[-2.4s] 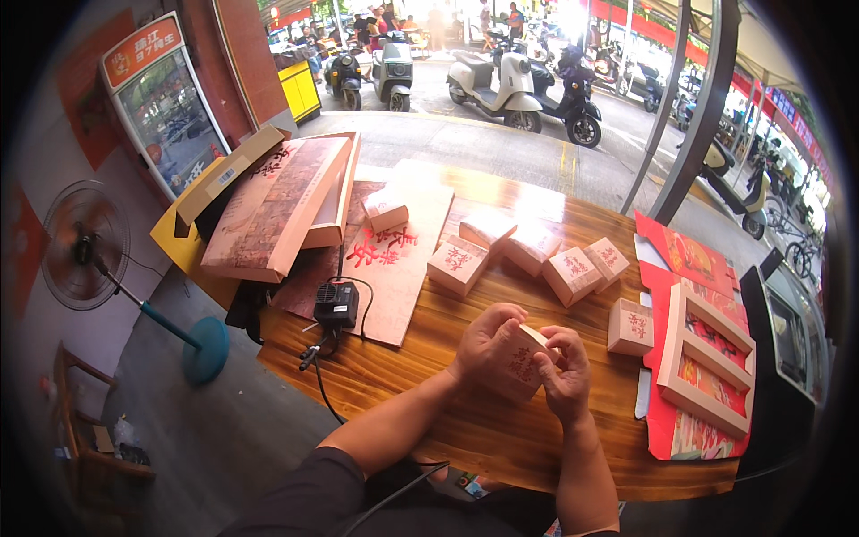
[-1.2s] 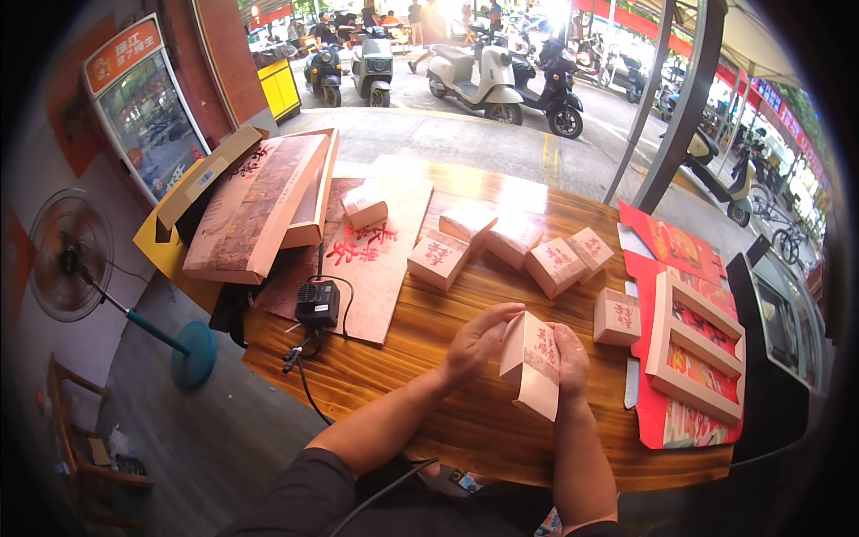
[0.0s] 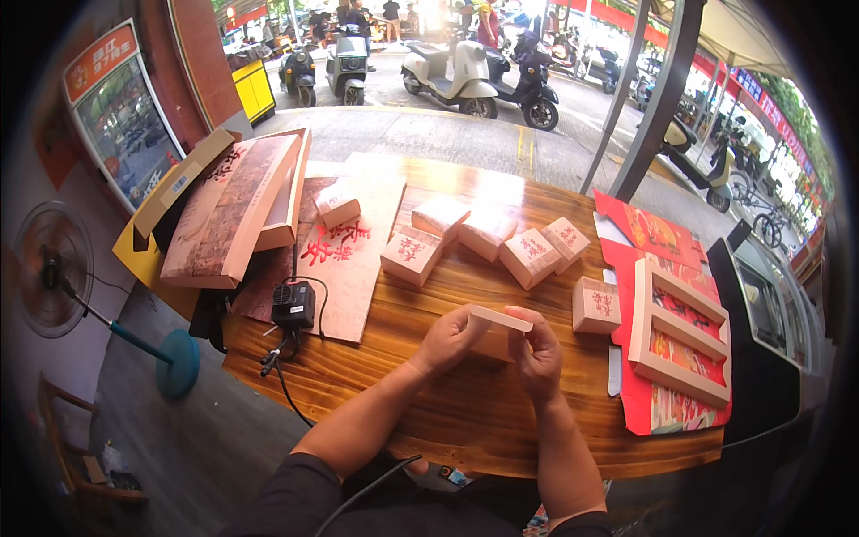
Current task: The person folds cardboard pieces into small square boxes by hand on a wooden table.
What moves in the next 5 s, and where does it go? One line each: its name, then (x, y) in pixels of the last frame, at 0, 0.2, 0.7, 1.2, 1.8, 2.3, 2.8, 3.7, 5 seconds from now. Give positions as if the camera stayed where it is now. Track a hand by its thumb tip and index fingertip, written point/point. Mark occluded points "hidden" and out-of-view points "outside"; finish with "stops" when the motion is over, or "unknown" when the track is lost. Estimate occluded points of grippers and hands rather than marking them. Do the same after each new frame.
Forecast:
small pink cardboard box with red characters: (495, 336) (496, 338) (495, 335) (496, 334) (495, 334) (493, 330) (495, 330) (488, 329) (485, 306)
left hand: (484, 316)/(490, 319) (488, 323)/(484, 306) (487, 330)/(485, 307) (488, 334)/(488, 308) (483, 329)/(486, 307) (481, 321)/(471, 308) (478, 320)/(471, 311) (476, 319)/(482, 295) (463, 306)/(454, 273)
right hand: (513, 329)/(509, 314) (509, 330)/(507, 318) (500, 338)/(506, 313) (506, 336)/(509, 317) (499, 339)/(506, 318) (500, 334)/(511, 313) stops

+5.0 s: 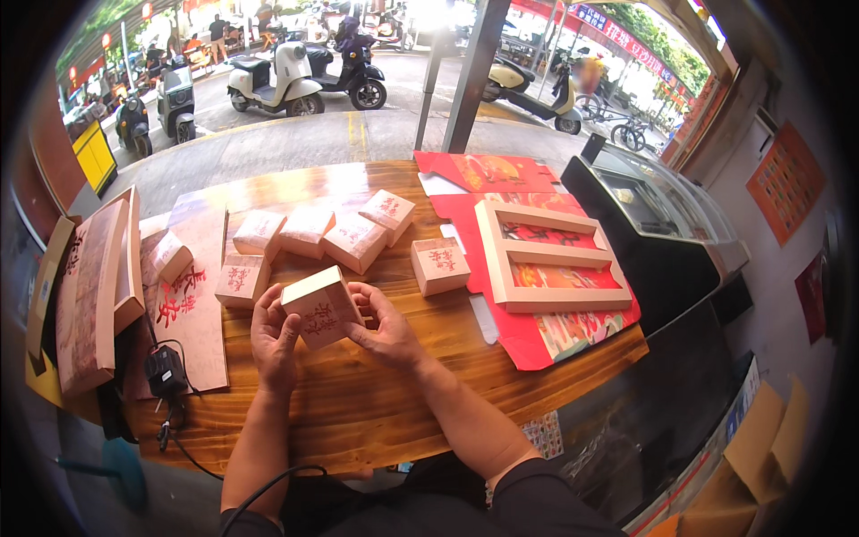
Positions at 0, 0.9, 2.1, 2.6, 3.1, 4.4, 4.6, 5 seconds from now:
small pink cardboard box with red characters: (321, 307) (333, 309) (338, 312) (336, 310) (334, 311) (322, 299) (316, 295) (311, 291)
left hand: (296, 317)/(282, 285) (312, 324)/(304, 294) (324, 335)/(303, 306) (324, 333)/(301, 307) (327, 332)/(306, 303) (289, 303)/(287, 291) (281, 300)/(304, 291) (277, 301)/(296, 292)
right hand: (342, 325)/(348, 288) (347, 324)/(358, 279) (354, 329)/(356, 282) (356, 328)/(357, 279) (359, 324)/(359, 277) (367, 305)/(364, 284) (367, 305)/(360, 289) (363, 303)/(362, 301)

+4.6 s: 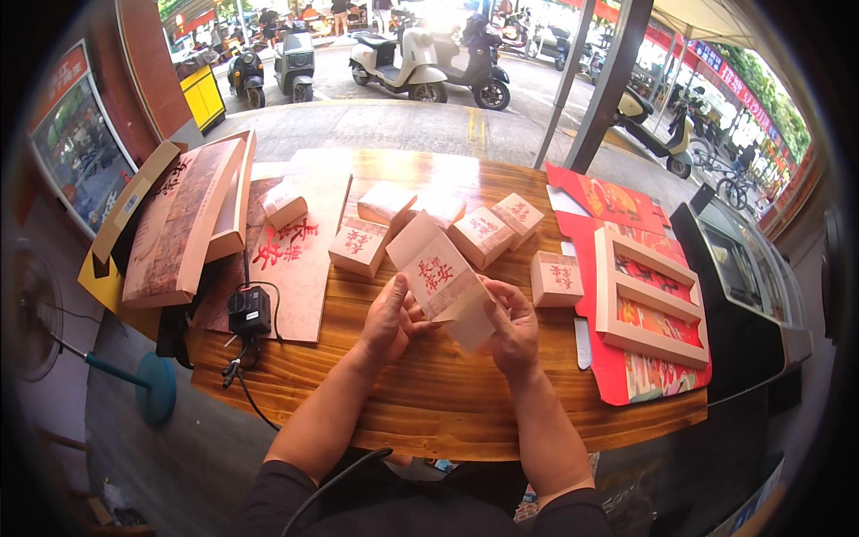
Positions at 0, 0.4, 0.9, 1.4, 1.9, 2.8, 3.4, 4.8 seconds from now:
small pink cardboard box with red characters: (438, 278) (432, 273) (421, 272) (417, 272) (415, 270) (437, 291) (443, 307) (446, 327)
left hand: (402, 274)/(423, 271) (398, 274)/(415, 269) (400, 277)/(401, 258) (401, 280)/(403, 271) (406, 289)/(400, 274) (407, 281)/(409, 264) (411, 291)/(429, 274) (426, 300)/(432, 295)
right hand: (487, 300)/(483, 284) (481, 298)/(479, 295) (449, 324)/(459, 299) (442, 332)/(450, 310) (437, 336)/(449, 295) (468, 311)/(454, 297) (477, 304)/(456, 299) (469, 314)/(471, 294)

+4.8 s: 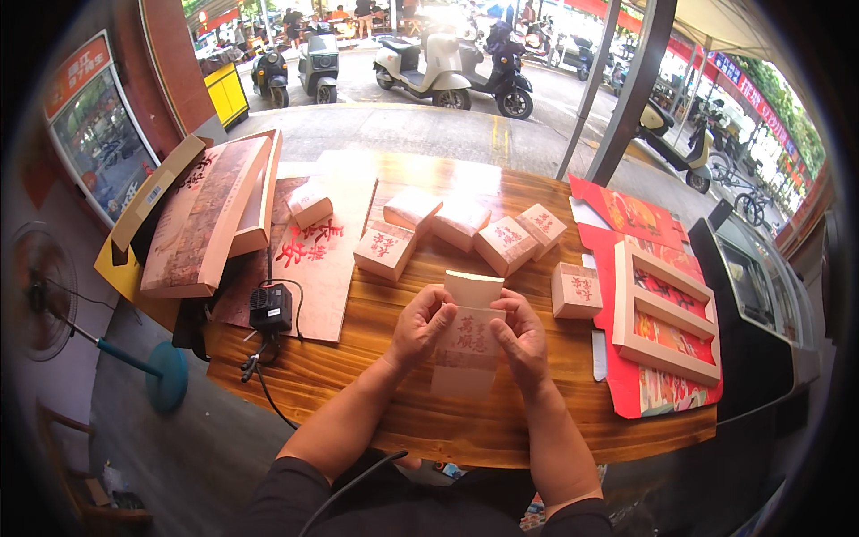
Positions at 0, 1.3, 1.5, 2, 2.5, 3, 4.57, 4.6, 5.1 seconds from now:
small pink cardboard box with red characters: (468, 333) (469, 344) (471, 344) (466, 344) (460, 347) (471, 350) (496, 316) (496, 316) (482, 323)
left hand: (450, 306)/(456, 301) (461, 319)/(459, 288) (465, 323)/(463, 290) (460, 316)/(463, 287) (453, 305)/(460, 297) (457, 311)/(469, 310) (480, 343)/(484, 299) (480, 343)/(484, 302) (469, 320)/(470, 309)
right hand: (491, 322)/(494, 302) (504, 315)/(504, 312) (507, 314)/(506, 311) (498, 319)/(501, 313) (486, 325)/(491, 316) (504, 313)/(493, 315) (510, 306)/(510, 300) (508, 307)/(510, 300) (495, 316)/(501, 305)

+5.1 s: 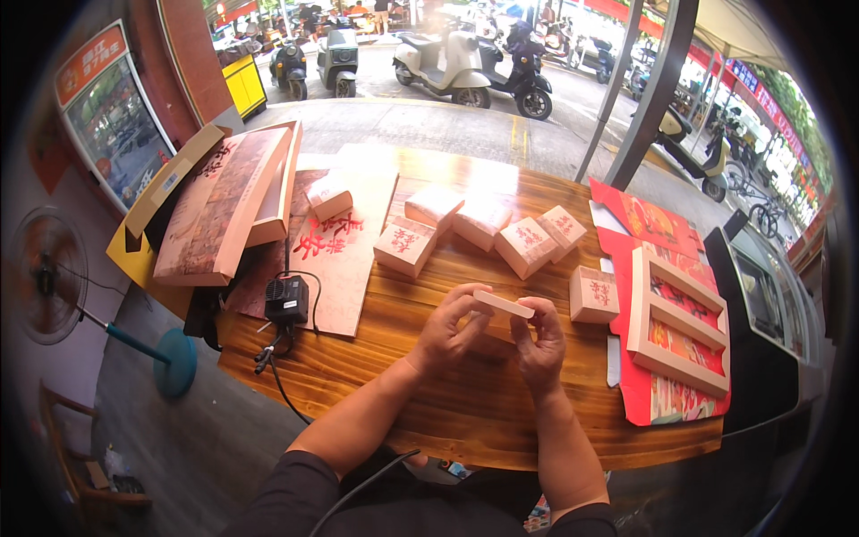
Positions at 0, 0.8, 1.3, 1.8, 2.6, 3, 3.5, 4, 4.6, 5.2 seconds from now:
left hand: (487, 320)/(488, 309) (485, 325)/(485, 301) (484, 326)/(486, 303) (484, 325)/(485, 306) (487, 327)/(486, 303) (482, 321)/(484, 301) (485, 319)/(485, 290) (481, 314)/(480, 281) (487, 320)/(475, 275) (485, 317)/(480, 281)
right hand: (513, 317)/(519, 305) (501, 334)/(516, 310) (505, 330)/(513, 310) (510, 326)/(515, 311) (504, 331)/(513, 316) (515, 325)/(511, 315) (516, 323)/(512, 306) (516, 325)/(511, 300) (519, 321)/(519, 290) (513, 326)/(512, 296)

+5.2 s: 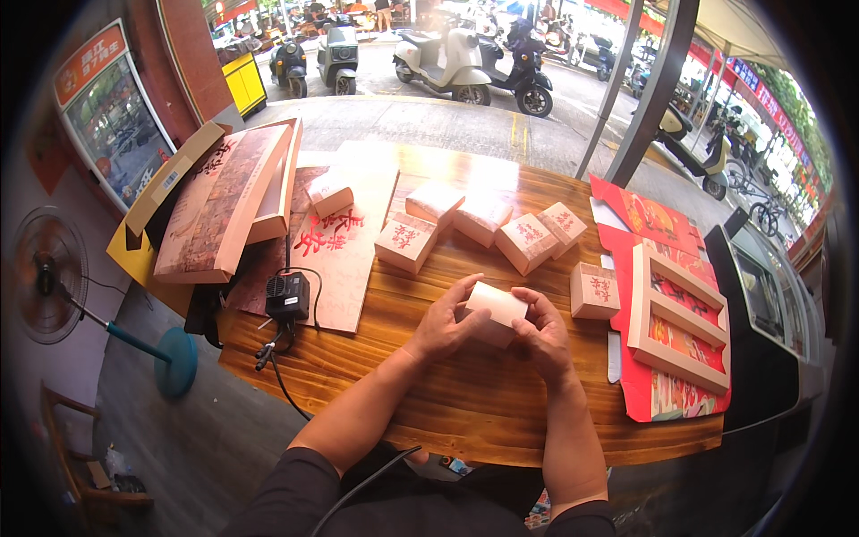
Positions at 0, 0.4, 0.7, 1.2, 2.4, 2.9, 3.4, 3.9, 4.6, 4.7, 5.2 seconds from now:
left hand: (486, 313)/(480, 277) (487, 312)/(478, 272) (484, 310)/(472, 270) (484, 317)/(475, 274) (458, 297)/(477, 286) (452, 290)/(472, 282) (458, 295)/(475, 285) (443, 288)/(463, 278) (443, 290)/(455, 273) (445, 292)/(459, 275) (473, 310)/(466, 267)
right hand: (514, 321)/(512, 291) (514, 319)/(518, 286) (508, 324)/(515, 289) (512, 314)/(514, 298) (492, 326)/(505, 300) (490, 328)/(508, 296) (483, 336)/(504, 298) (508, 314)/(516, 282) (509, 305)/(505, 285) (508, 304)/(501, 288) (519, 300)/(507, 282)

